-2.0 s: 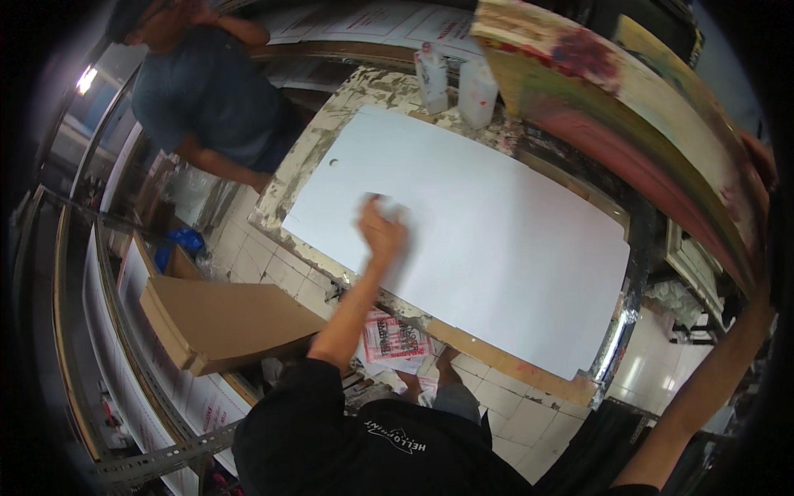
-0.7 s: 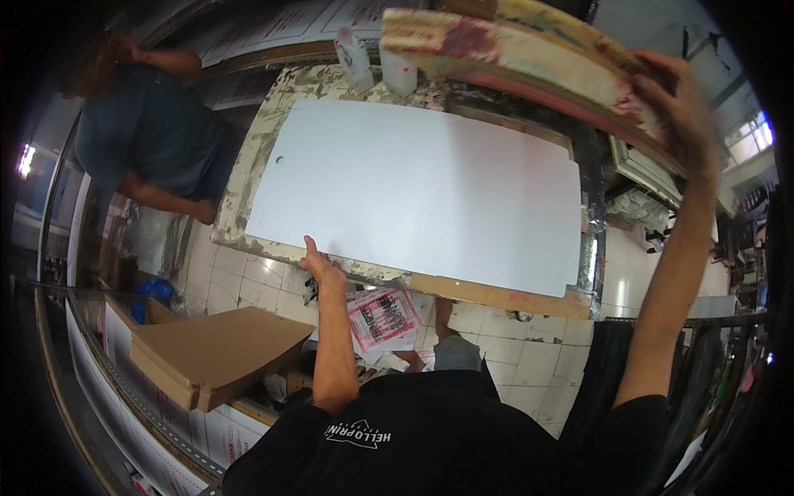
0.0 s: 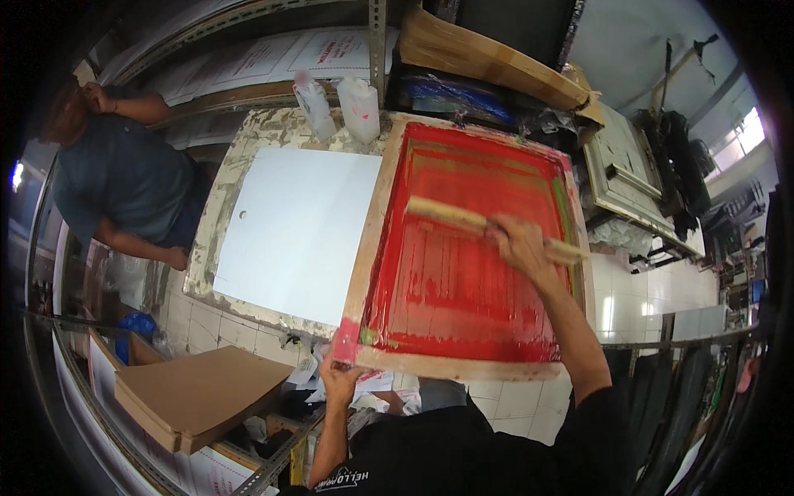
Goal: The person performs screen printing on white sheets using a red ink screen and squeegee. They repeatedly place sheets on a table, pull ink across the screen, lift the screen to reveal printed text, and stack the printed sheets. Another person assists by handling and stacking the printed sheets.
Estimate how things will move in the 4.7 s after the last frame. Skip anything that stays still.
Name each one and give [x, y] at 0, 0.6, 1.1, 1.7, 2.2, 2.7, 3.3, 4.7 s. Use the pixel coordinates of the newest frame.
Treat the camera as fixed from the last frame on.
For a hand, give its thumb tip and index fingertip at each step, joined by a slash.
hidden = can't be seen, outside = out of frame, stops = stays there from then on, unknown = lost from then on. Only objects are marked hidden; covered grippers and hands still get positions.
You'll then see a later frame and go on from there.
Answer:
wooden printing screen with red ink: [469, 248] [462, 247] [479, 251] [471, 252] [468, 246] [462, 255] [468, 252] [552, 162]
wooden squeegee: [496, 231] [478, 148] [490, 314] [475, 333] [481, 263] [486, 176] [489, 186] hidden
left hand: [371, 371]/[346, 337] [365, 372]/[345, 347] [370, 360]/[354, 331] [373, 356]/[353, 333] [374, 361]/[351, 336] [367, 365]/[349, 347] [364, 368]/[344, 346] [379, 338]/[357, 324]
right hand: [494, 233]/[493, 220] [464, 150]/[463, 142] [478, 322]/[478, 306] [465, 342]/[459, 310] [478, 271]/[477, 240] [479, 184]/[478, 154] [482, 186]/[473, 169] [608, 108]/[605, 79]

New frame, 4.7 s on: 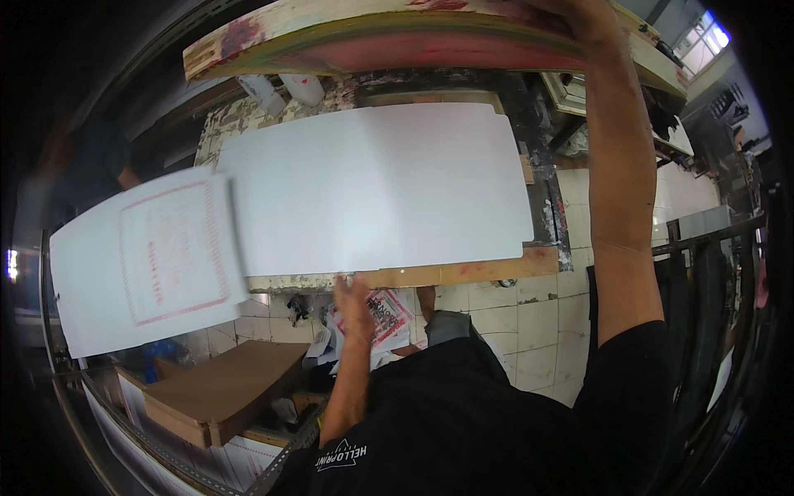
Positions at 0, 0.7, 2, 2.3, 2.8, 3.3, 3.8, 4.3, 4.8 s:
wooden printing screen with red ink: [422, 37] [415, 36] [416, 121] [408, 116] [427, 87] [405, 85] [413, 103] [407, 148] [428, 172]
wooden squeegee: hidden outside [453, 97] [455, 76] [456, 44] [450, 31] [461, 57] [462, 143] [453, 250]
white cardboard sheet: [378, 188] [368, 190] [358, 218] [362, 208] [372, 208] [349, 190] [350, 202] [279, 205] [279, 205]
left hand: [361, 276]/[342, 270] [269, 268]/[281, 269] [295, 221]/[257, 194] [417, 177]/[392, 153] [442, 164]/[428, 133] [456, 321]/[451, 317] [293, 259]/[299, 274] [297, 251]/[279, 231] [360, 301]/[338, 278]
right hand: outside outside [463, 113]/[461, 61] [451, 89]/[460, 51] [442, 59]/[458, 23] [450, 39]/[467, 11] [458, 66]/[465, 37] [465, 156]/[464, 115] [442, 262]/[431, 229]

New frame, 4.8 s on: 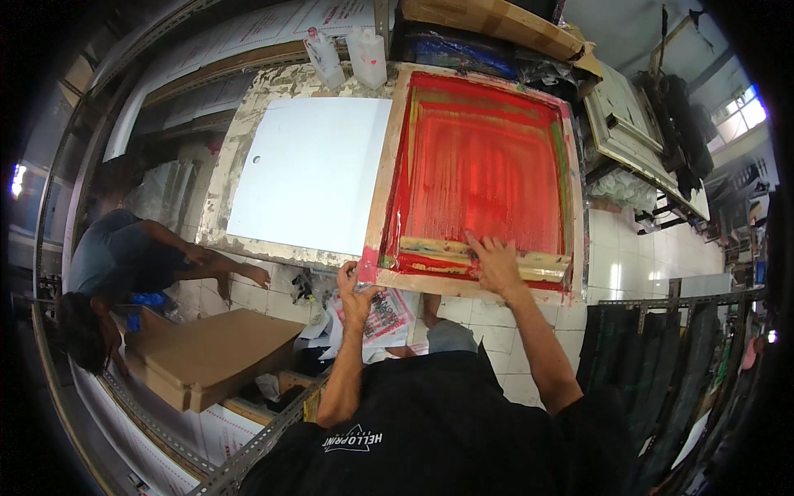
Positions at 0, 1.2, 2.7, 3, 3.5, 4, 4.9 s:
wooden printing screen with red ink: [478, 180] [471, 185] [560, 64] [560, 57] [534, 42] [525, 77] [503, 147]
wooden squeegee: [486, 259] [487, 101] hidden hidden hidden hidden [548, 150]
white cardboard sheet: hidden hidden hidden [477, 193] [408, 188] [403, 197] [320, 172]
left hand: [383, 290]/[366, 263] [380, 301]/[359, 277] [465, 326]/[474, 289] [439, 279]/[429, 253] [271, 240]/[285, 251] [236, 218]/[218, 228] [361, 217]/[321, 155]
right hand: [473, 269]/[470, 235] [476, 100]/[471, 84] [580, 4]/[589, 7] outside outside unknown

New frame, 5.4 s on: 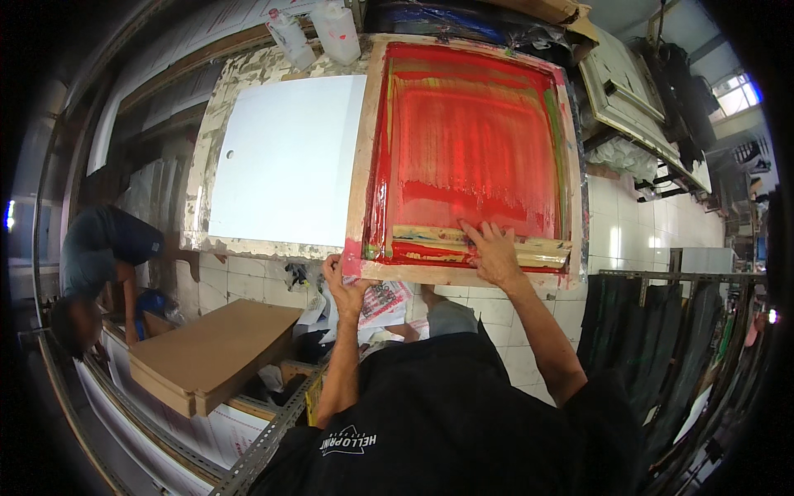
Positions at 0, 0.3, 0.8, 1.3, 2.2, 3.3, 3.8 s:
wooden printing screen with red ink: [469, 161] [468, 158] [459, 162] [463, 163] [522, 95] [525, 2] outside
wooden squeegee: [481, 247] [482, 194] [475, 85] [473, 77] [571, 60] hidden hidden
white cardboard sheet: hidden hidden hidden hidden hidden [476, 168] [396, 166]
left hand: [377, 283]/[350, 256] [381, 286]/[350, 257] [374, 291]/[347, 274] [374, 291]/[348, 271] [328, 191]/[254, 142] [462, 280]/[458, 238] [294, 229]/[304, 236]
right hand: [472, 256]/[465, 222] [478, 204]/[470, 171] [469, 94]/[462, 65] [467, 80]/[456, 65] [566, 83]/[569, 22] outside outside

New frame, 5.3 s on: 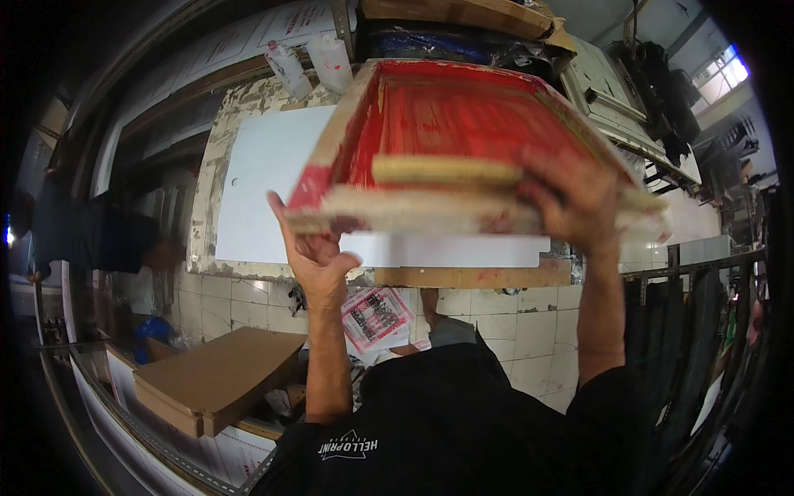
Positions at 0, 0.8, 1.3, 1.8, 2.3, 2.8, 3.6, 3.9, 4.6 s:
wooden printing screen with red ink: [469, 149] [459, 172] [452, 181] [457, 182] [470, 166] [512, 67] [526, 30] [512, 32] [497, 26]
wooden squeegee: [515, 177] [476, 199] [461, 100] [461, 98] [495, 216] [543, 33] hidden hidden hidden
white cardboard sheet: [273, 192] [273, 192] [273, 192] [273, 192] [273, 192] [273, 192] [392, 192] [389, 189] [264, 174]
left hand: [346, 252]/[283, 192] [381, 301]/[354, 274] [361, 300]/[338, 290] [373, 308]/[351, 286] [367, 291]/[342, 269] [282, 219]/[274, 233] [284, 246]/[295, 256] [273, 246]/[278, 247] [328, 252]/[307, 231]
right hand: [529, 191]/[527, 155] [472, 211]/[462, 179] [459, 110]/[450, 81] [457, 101]/[446, 86] [492, 226]/[479, 200] [528, 55]/[531, 31] outside outside outside

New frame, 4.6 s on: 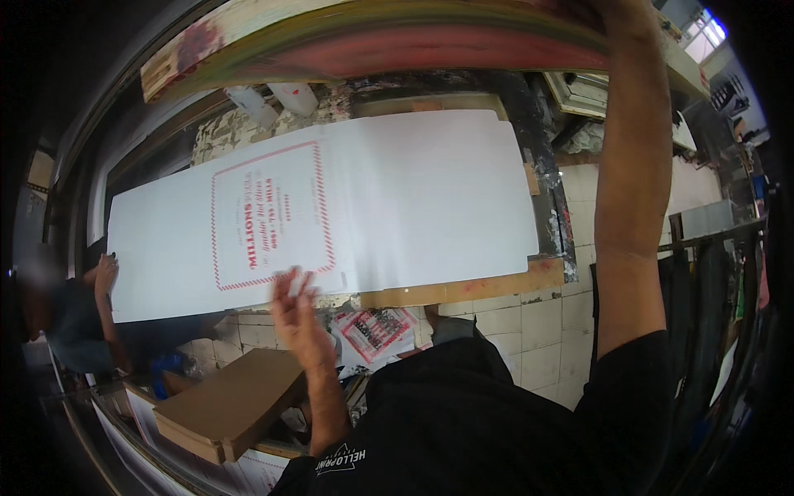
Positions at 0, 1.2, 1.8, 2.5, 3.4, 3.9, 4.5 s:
wooden printing screen with red ink: [416, 40] [417, 148] [433, 189] [429, 185] stops
wooden squeegee: hidden [462, 83] [437, 165] [357, 197] [456, 187] [457, 266] [442, 174]
left hand: [301, 295]/[281, 275] [285, 276]/[256, 244] [371, 320]/[344, 298] [372, 322]/[344, 302] [369, 320]/[342, 301] [370, 319]/[340, 302] [371, 322]/[344, 310]
right hand: outside [467, 118]/[455, 49] [432, 157]/[442, 146] [346, 185]/[372, 140] [460, 193]/[449, 156] [456, 281]/[439, 245] [443, 184]/[431, 156]

